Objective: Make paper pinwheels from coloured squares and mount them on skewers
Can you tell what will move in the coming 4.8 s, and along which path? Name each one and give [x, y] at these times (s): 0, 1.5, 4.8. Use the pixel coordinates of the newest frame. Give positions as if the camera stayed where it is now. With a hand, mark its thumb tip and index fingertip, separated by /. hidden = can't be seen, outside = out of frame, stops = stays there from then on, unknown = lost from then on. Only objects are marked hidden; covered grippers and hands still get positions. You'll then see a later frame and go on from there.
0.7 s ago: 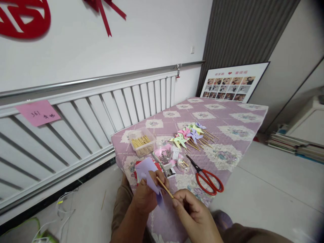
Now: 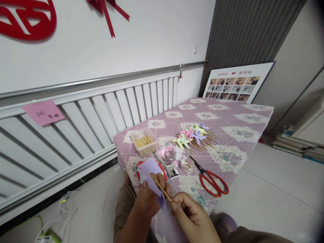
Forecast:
wooden skewer: [165, 193] [168, 191] [198, 147]
purple paper pinwheel: [153, 179] [159, 173] [186, 140]
left hand: [154, 181]/[157, 187] [162, 175]/[158, 173] unknown
right hand: [170, 201]/[174, 213] [168, 190]/[171, 201] [204, 151]/[203, 153]

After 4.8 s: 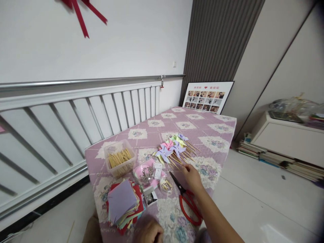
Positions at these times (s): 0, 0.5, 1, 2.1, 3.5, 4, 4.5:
purple paper square: [122, 199] [122, 199] [122, 199] [120, 194] hidden [130, 226] [147, 236]
right hand: [181, 166]/[180, 168] [169, 200]/[168, 204] [160, 204]/[159, 206] [158, 205]/[157, 207] [157, 204]/[157, 205] [162, 207]/[158, 207] [153, 233]/[150, 225]

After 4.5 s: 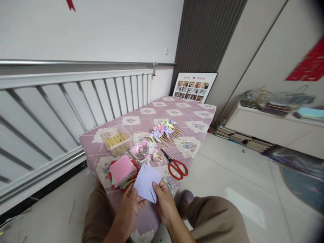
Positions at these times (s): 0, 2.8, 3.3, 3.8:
purple paper square: [148, 182] [138, 175] stops
red-handled scissors: [173, 164] [155, 216] stops
left hand: [137, 188]/[140, 185] [139, 180]/[138, 177] [139, 181]/[139, 178] [139, 181]/[139, 180]
right hand: [152, 181]/[149, 178] [154, 229]/[149, 214] unknown

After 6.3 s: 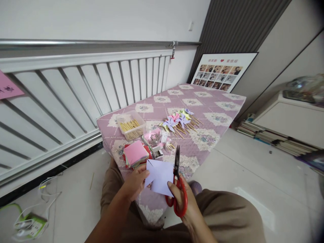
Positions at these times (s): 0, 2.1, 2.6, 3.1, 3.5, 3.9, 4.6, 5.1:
purple paper square: [160, 177] hidden hidden [144, 158] [145, 159] [146, 160] stops
red-handled scissors: [178, 182] [164, 198] stops
right hand: [168, 179]/[170, 171] [163, 207]/[157, 191] [162, 206]/[157, 191] [162, 209]/[156, 192] [163, 210]/[157, 193] [161, 207]/[157, 193] stops

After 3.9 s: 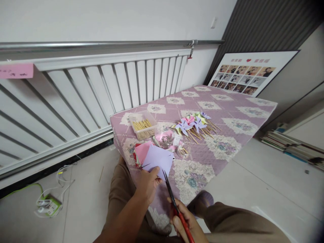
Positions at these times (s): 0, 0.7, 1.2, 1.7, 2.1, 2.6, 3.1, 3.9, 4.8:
purple paper square: [158, 162] [161, 163] [160, 163] [161, 163] [161, 163] [160, 163] [161, 167] [174, 173] [155, 159]
red-handled scissors: [175, 205] [177, 206] [176, 206] [176, 206] [176, 206] [176, 206] [196, 197] [193, 187] [180, 208]
left hand: [160, 167]/[157, 167] [164, 169]/[162, 169] [163, 169]/[162, 169] [164, 169]/[161, 168] [163, 169]/[161, 168] [163, 169]/[162, 169] [157, 169]/[157, 167] [171, 182]/[171, 177] [157, 163]/[154, 163]
right hand: [173, 215]/[168, 198] [172, 213]/[168, 199] [172, 213]/[167, 199] [172, 214]/[166, 198] [172, 213]/[166, 198] [173, 215]/[168, 200] [193, 201]/[187, 188] [181, 181]/[184, 175] [184, 219]/[168, 199]

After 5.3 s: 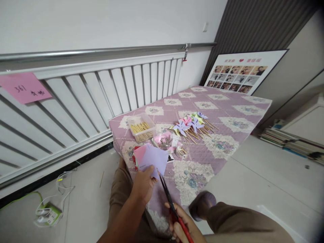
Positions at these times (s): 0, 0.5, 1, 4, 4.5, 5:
purple paper square: [153, 161] [158, 165] [160, 166] [154, 159] [153, 161] hidden
left hand: [154, 166]/[152, 166] [160, 169]/[158, 169] [161, 171]/[160, 169] [154, 165]/[155, 172] [154, 165]/[154, 170] unknown
right hand: [176, 222]/[165, 204] [172, 218]/[166, 200] [171, 217]/[166, 200] unknown

